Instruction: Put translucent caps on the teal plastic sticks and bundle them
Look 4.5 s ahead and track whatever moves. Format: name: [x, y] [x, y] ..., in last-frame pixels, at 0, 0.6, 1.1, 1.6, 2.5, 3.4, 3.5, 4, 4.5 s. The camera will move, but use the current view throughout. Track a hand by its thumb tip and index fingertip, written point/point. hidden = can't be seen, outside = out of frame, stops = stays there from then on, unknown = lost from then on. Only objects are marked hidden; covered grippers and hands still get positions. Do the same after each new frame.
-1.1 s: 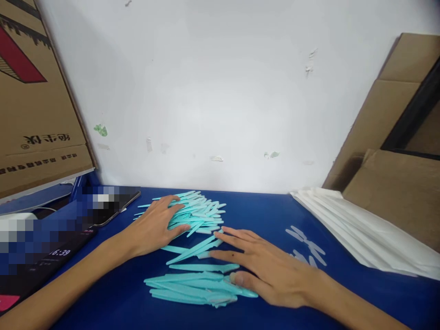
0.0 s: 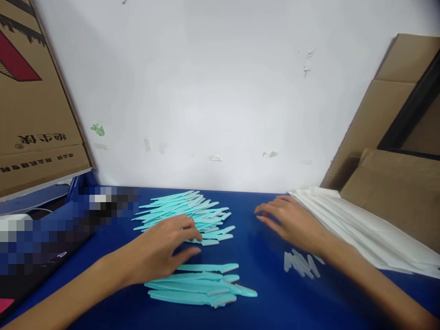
teal plastic stick: [204, 268] [205, 254] [206, 235] [207, 235] [201, 245] hidden hidden hidden hidden
teal plastic stick: [192, 277] [192, 277] [192, 277] [192, 277] [192, 277] [203, 250] [203, 246] [208, 248] [205, 233]
translucent cap: [292, 236] [289, 237] [238, 230] [231, 229] [221, 246] hidden hidden hidden hidden
translucent cap: [298, 231] [298, 231] [298, 231] [298, 231] [298, 231] [251, 220] [241, 228] [227, 248] [226, 229]
left hand: [197, 247]/[203, 243] [198, 256]/[202, 263] [196, 238]/[201, 244] [198, 238]/[205, 240] [195, 242]/[198, 246] [201, 256]/[203, 256] [202, 251]/[205, 251] [208, 252]/[213, 249] [204, 238]/[209, 235]
right hand: [261, 218]/[255, 216] [286, 231]/[287, 235] [242, 223]/[240, 221] [241, 228]/[241, 228] [277, 199]/[276, 201] [254, 216]/[245, 212] [246, 225]/[244, 223] [232, 250]/[238, 252] [243, 233]/[235, 228]

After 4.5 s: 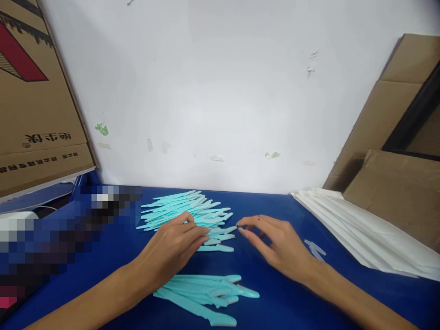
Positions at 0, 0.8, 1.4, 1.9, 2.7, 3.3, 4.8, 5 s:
teal plastic stick: [208, 279] [208, 278] [210, 263] [212, 243] [207, 235] hidden hidden hidden
teal plastic stick: hidden hidden [208, 276] [208, 276] [208, 276] [209, 264] [214, 237] [215, 245]
translucent cap: [289, 264] [289, 264] [285, 261] [243, 241] [230, 230] hidden hidden hidden
translucent cap: [300, 267] [300, 267] [300, 267] [300, 267] [300, 267] [298, 265] [246, 238] [236, 244]
left hand: [207, 238]/[212, 235] [205, 283]/[209, 279] [208, 264]/[203, 272] [207, 244]/[207, 250] [201, 238]/[205, 237] [203, 265]/[204, 272] [203, 238]/[209, 240] [207, 246]/[213, 250]
right hand: [245, 233]/[238, 228] [260, 220]/[253, 219] [281, 265]/[284, 261] [246, 242]/[242, 243] [251, 229]/[245, 227] [306, 275]/[290, 256] [249, 239]/[253, 241] [245, 247]/[246, 251]

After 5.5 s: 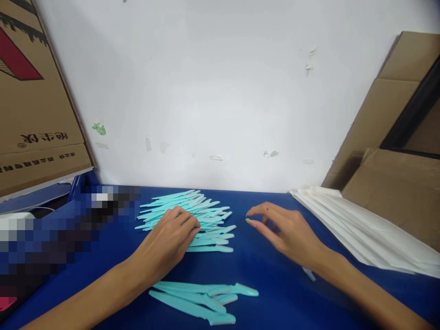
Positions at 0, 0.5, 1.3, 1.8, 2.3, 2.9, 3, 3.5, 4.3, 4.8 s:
teal plastic stick: [195, 288] [196, 288] [205, 263] [207, 244] [213, 244] [205, 229] [205, 229] hidden hidden hidden
teal plastic stick: hidden hidden [196, 277] [196, 277] [196, 277] [196, 277] [196, 277] [195, 278] [207, 247] [211, 248]
translucent cap: hidden [306, 267] [268, 246] [243, 242] [233, 244] [228, 228] [228, 228] hidden hidden hidden
translucent cap: hidden hidden [288, 255] [288, 255] [288, 255] [288, 255] [288, 255] [284, 250] [242, 240] [239, 245]
left hand: [197, 229]/[199, 234] [204, 302]/[206, 288] [211, 264]/[207, 271] [203, 246]/[217, 244] [207, 248]/[223, 241] [195, 229]/[206, 224] [194, 228]/[205, 222] [205, 278]/[205, 273] [205, 251]/[209, 251] [211, 249]/[214, 251]
right hand: [253, 223]/[248, 219] [280, 239]/[280, 233] [266, 244]/[265, 247] [244, 243]/[242, 243] [241, 251]/[237, 248] [255, 221]/[244, 211] [258, 218]/[248, 210] [285, 252]/[282, 245] [249, 246]/[249, 250] [249, 248]/[253, 255]

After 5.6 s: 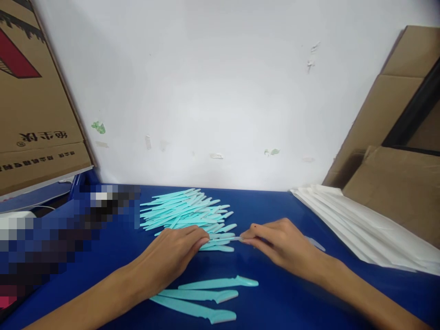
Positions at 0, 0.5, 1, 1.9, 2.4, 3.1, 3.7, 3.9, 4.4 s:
teal plastic stick: [219, 283] [219, 283] [219, 283] [219, 283] [219, 283] [217, 277] [217, 268] [217, 255] [216, 244]
translucent cap: [235, 238] [233, 237] [234, 235] [228, 244] [227, 235] hidden hidden hidden hidden
translucent cap: [321, 269] [321, 269] [321, 269] [321, 269] [321, 269] [321, 269] [301, 266] [268, 244] [252, 239]
left hand: [205, 239]/[207, 247] [205, 237]/[206, 247] [206, 236]/[207, 244] [208, 248]/[211, 256] [197, 238]/[202, 242] [206, 280]/[209, 281] [206, 268]/[209, 274] [207, 256]/[208, 263] [204, 249]/[206, 253]
right hand: [247, 241]/[243, 244] [245, 238]/[241, 240] [245, 235]/[241, 239] [240, 246]/[230, 242] [253, 223]/[243, 220] [307, 248]/[298, 237] [299, 268]/[299, 267] [269, 248]/[260, 241] [254, 231]/[255, 238]

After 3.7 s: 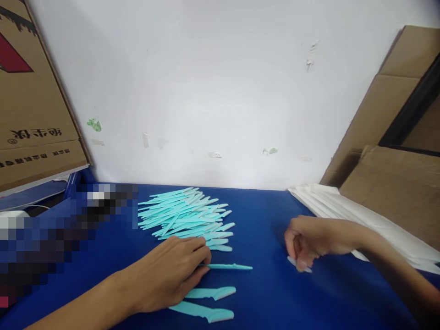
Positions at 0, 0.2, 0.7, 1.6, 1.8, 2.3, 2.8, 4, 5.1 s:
teal plastic stick: [214, 267] [215, 254] [214, 243] [213, 238] [212, 237] [205, 230] [201, 229] hidden hidden
teal plastic stick: [195, 293] [195, 293] [195, 293] [195, 293] [195, 293] [195, 293] [195, 293] [205, 246] [200, 230]
translucent cap: [299, 264] [266, 243] [250, 238] [238, 235] [236, 235] [228, 226] [226, 226] hidden hidden
translucent cap: [314, 250] [314, 250] [314, 250] [314, 250] [314, 250] [314, 250] [314, 250] [241, 239] [227, 226]
left hand: [204, 267]/[206, 273] [205, 255]/[206, 262] [202, 248]/[204, 252] [202, 243]/[207, 244] [201, 242]/[206, 246] [196, 232]/[198, 236] [195, 235]/[195, 241] [202, 249]/[207, 253] [197, 229]/[200, 232]
right hand: [297, 267]/[297, 265] [267, 247]/[258, 239] [252, 229]/[253, 237] [246, 234]/[244, 239] [244, 234]/[243, 240] [252, 221]/[247, 219] [304, 240]/[295, 233] [245, 244]/[233, 241] [254, 219]/[247, 210]

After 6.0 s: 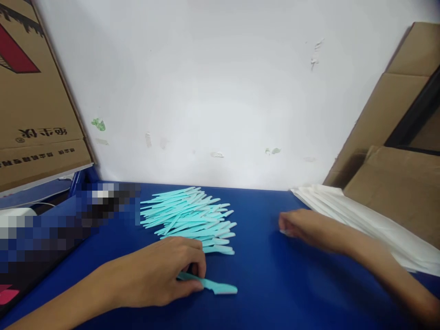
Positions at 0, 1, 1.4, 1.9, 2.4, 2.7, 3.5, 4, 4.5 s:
teal plastic stick: [197, 280] [208, 240] [210, 241] [210, 242] [219, 254] [219, 259] [201, 233] hidden hidden
translucent cap: [284, 232] [249, 231] [250, 236] [248, 238] [237, 252] [236, 257] [229, 234] hidden hidden
left hand: [200, 285]/[202, 288] [201, 240]/[212, 239] [206, 239]/[215, 242] [208, 238]/[216, 245] [218, 253]/[217, 266] [216, 258]/[216, 270] [195, 226]/[199, 225] [195, 221]/[199, 220] [201, 228]/[187, 245]
right hand: [291, 234]/[288, 235] [244, 239]/[241, 234] [244, 243]/[240, 237] [243, 245]/[238, 236] [244, 261]/[231, 246] [241, 265]/[230, 251] [244, 236]/[233, 229] [242, 239]/[232, 237] [242, 234]/[239, 240]

